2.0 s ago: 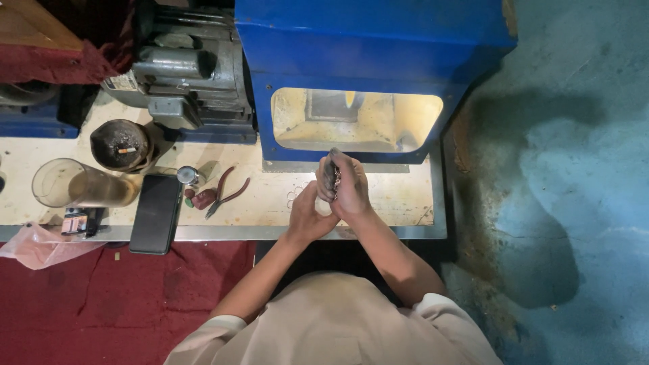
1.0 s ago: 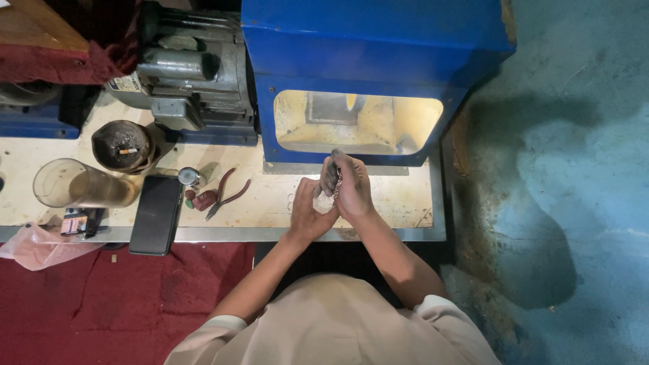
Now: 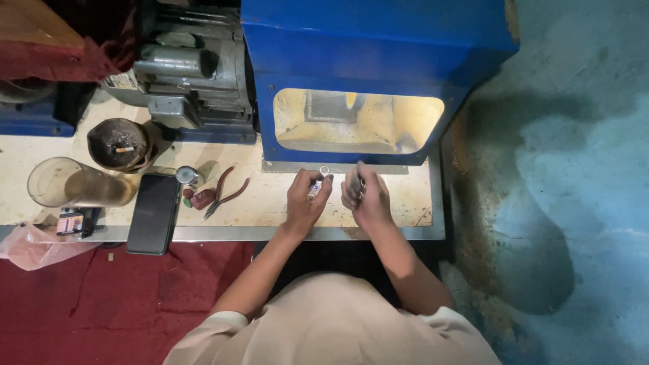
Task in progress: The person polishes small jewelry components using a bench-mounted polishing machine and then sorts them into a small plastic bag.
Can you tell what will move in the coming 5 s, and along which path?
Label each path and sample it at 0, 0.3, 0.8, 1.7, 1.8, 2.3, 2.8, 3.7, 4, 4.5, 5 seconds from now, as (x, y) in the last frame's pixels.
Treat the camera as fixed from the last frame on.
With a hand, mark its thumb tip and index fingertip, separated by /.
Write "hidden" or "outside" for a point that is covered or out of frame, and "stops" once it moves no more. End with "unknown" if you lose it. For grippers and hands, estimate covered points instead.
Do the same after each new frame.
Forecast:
small clear plastic bag: (314, 190) (329, 190) (284, 182) (261, 199) (263, 195) (279, 189) (293, 190) (299, 193) (299, 203) (307, 192) (306, 198)
handful of copper rings: (360, 188) (338, 207) (343, 193) hidden hidden hidden hidden hidden (336, 193) (329, 191) (323, 196)
left hand: (331, 180)/(323, 181) (337, 186)/(332, 179) (301, 172)/(299, 166) (283, 208)/(253, 170) (280, 210)/(257, 164) (297, 204)/(287, 171) (308, 203)/(302, 171) (321, 206)/(314, 187) (308, 228)/(307, 208) (314, 216)/(315, 186) (308, 215)/(318, 180)
right hand: (357, 162)/(357, 191) (336, 185)/(338, 196) (343, 171)/(337, 182) (298, 205)/(300, 199) (296, 203)/(297, 195) (302, 190)/(304, 189) (304, 200)/(318, 201) (307, 183)/(325, 193) (327, 176)/(317, 187) (318, 172)/(311, 185) (331, 196)/(308, 191)

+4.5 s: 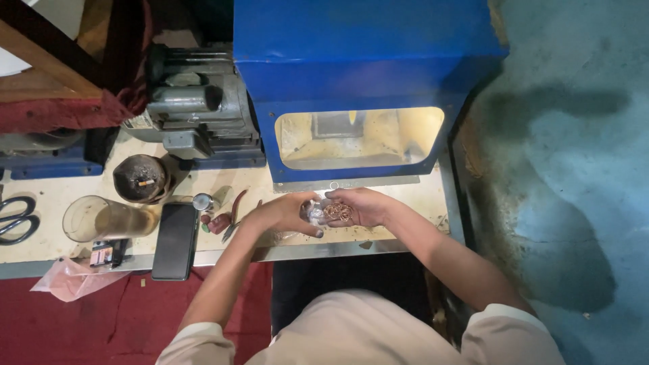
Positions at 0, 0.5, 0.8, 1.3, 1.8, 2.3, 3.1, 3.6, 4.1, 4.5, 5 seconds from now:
small clear plastic bag: (315, 214) (315, 220) (315, 222) (316, 219) (314, 218) (316, 216) (316, 214) (311, 212) (311, 207) (296, 211) (271, 221)
handful of copper rings: (337, 211) (332, 217) (326, 215) (323, 212) (318, 214) (316, 216) (316, 213) (311, 214) (309, 212) (295, 213) hidden
left hand: (323, 238)/(323, 207) (318, 237)/(325, 201) (322, 243)/(327, 202) (324, 245)/(328, 198) (321, 240)/(325, 195) (324, 240)/(326, 194) (330, 238)/(328, 193) (330, 238)/(324, 189) (329, 232)/(321, 187) (314, 221)/(301, 186) (292, 214)/(262, 190)
right hand: (324, 194)/(319, 207) (338, 216)/(317, 213) (338, 219)/(315, 212) (325, 219)/(313, 213) (323, 219)/(313, 213) (319, 218)/(311, 212) (321, 212)/(313, 207) (320, 210)/(317, 208) (313, 212)/(314, 200) (332, 199)/(334, 187) (321, 218)/(330, 199)

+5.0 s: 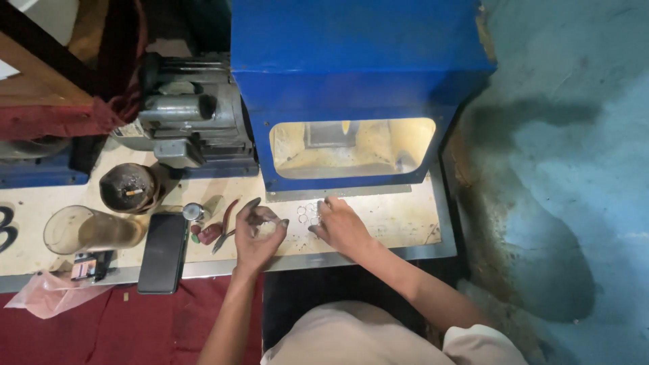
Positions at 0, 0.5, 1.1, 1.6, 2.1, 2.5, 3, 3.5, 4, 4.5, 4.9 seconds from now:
small clear plastic bag: (264, 229) (260, 233) (265, 215) (269, 216) (274, 213) (275, 216) (275, 216) (280, 223) (288, 227) (286, 226) (299, 217)
small bunch of copper rings: (307, 213) hidden hidden hidden hidden hidden hidden hidden (336, 208) (341, 203) (344, 209)
left hand: (284, 222)/(255, 198) (279, 228)/(233, 203) (285, 220)/(236, 190) (284, 222)/(240, 195) (290, 222)/(249, 188) (291, 230)/(249, 197) (284, 236)/(257, 198) (283, 242)/(270, 203) (299, 234)/(294, 219) (300, 230)/(289, 207) (305, 227)/(295, 197)
right hand: (313, 225)/(322, 207) (294, 220)/(311, 204) (297, 213)/(307, 210) (297, 219)/(306, 214) (295, 221)/(306, 215) (297, 223)/(306, 219) (297, 223)/(307, 219) (302, 202)/(312, 211) (328, 190)/(326, 199) (340, 185)/(329, 191) (337, 189)/(322, 194)

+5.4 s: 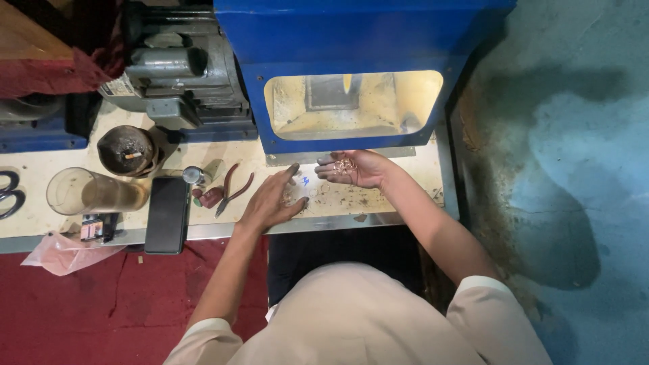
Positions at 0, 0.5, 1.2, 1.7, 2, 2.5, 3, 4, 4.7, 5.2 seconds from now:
small clear plastic bag: (299, 189) (302, 189) (300, 188) (299, 188) (300, 188) (299, 188) (299, 187) (299, 185) (285, 189) (269, 188)
handful of copper rings: hidden hidden (289, 194) (289, 194) (290, 194) (289, 194) (288, 194) (297, 190) (283, 191) (268, 191)
small bunch of copper rings: (344, 165) (339, 171) (324, 176) (329, 174) (326, 174) (319, 179) (317, 179) hidden hidden hidden
left hand: (303, 202)/(298, 167) (305, 203)/(299, 163) (308, 204)/(300, 161) (306, 202)/(298, 160) (306, 202)/(298, 161) (306, 203)/(298, 160) (305, 202)/(297, 159) (309, 200)/(298, 161) (303, 191)/(273, 158) (288, 178)/(243, 162)
right hand: (332, 152)/(318, 164) (326, 154)/(316, 171) (330, 179)/(315, 177) (333, 166)/(320, 167) (329, 171)/(314, 170) (324, 179)/(311, 171) (330, 177)/(312, 168) (302, 185)/(295, 164) (308, 170)/(292, 164) (333, 188)/(328, 179)

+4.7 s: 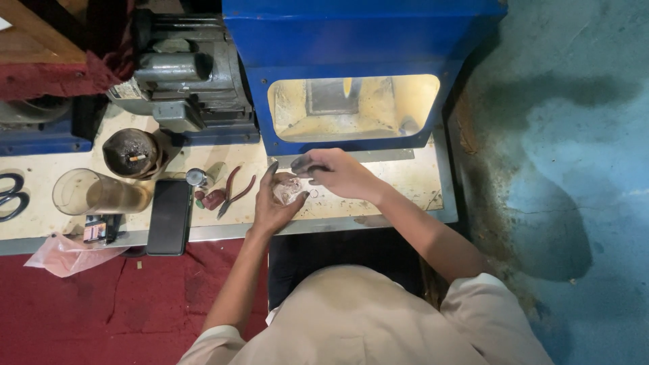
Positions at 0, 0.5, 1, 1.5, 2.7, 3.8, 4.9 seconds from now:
small clear plastic bag: (287, 192) (271, 190) (269, 192) (271, 191) (273, 191) (279, 181) (324, 188)
handful of copper rings: (285, 194) (270, 193) (267, 195) (269, 195) (271, 195) (279, 186) (321, 197)
left hand: (305, 194)/(276, 162) (290, 182)/(247, 165) (289, 193)/(246, 171) (290, 192)/(249, 169) (292, 193)/(250, 170) (291, 196)/(281, 171) (327, 202)/(320, 188)
right hand: (311, 172)/(296, 166) (335, 191)/(330, 182) (321, 197)/(310, 187) (320, 201)/(311, 187) (279, 171)/(276, 171) (280, 164)/(270, 168) (331, 180)/(332, 173)

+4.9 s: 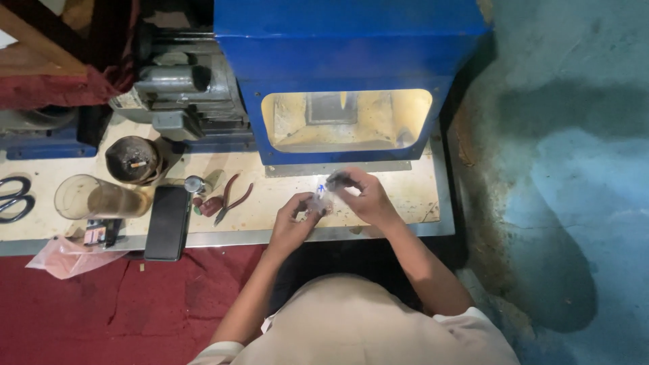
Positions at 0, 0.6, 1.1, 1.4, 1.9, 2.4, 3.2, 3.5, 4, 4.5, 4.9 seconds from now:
small clear plastic bag: (320, 197) (321, 189) (325, 182) (328, 173) (336, 169) stops
black smartphone: (167, 223) (171, 209) (148, 232) (150, 227) (147, 211) (147, 208) (144, 209) (156, 209) (169, 210) stops
handful of copper rings: (317, 205) (319, 194) (325, 188) (330, 181) (336, 177) stops
left hand: (324, 211)/(318, 196) (189, 224)/(152, 212) (165, 239)/(132, 224) (165, 233)/(132, 221) (173, 222)/(125, 208) (174, 220)/(129, 207) (168, 222)/(126, 207) (177, 226)/(132, 208) (182, 228)/(144, 210) stops
right hand: (327, 189)/(329, 181) (324, 188)/(324, 183) (333, 179)/(331, 172) (340, 169)/(338, 161) (347, 163)/(348, 153) stops

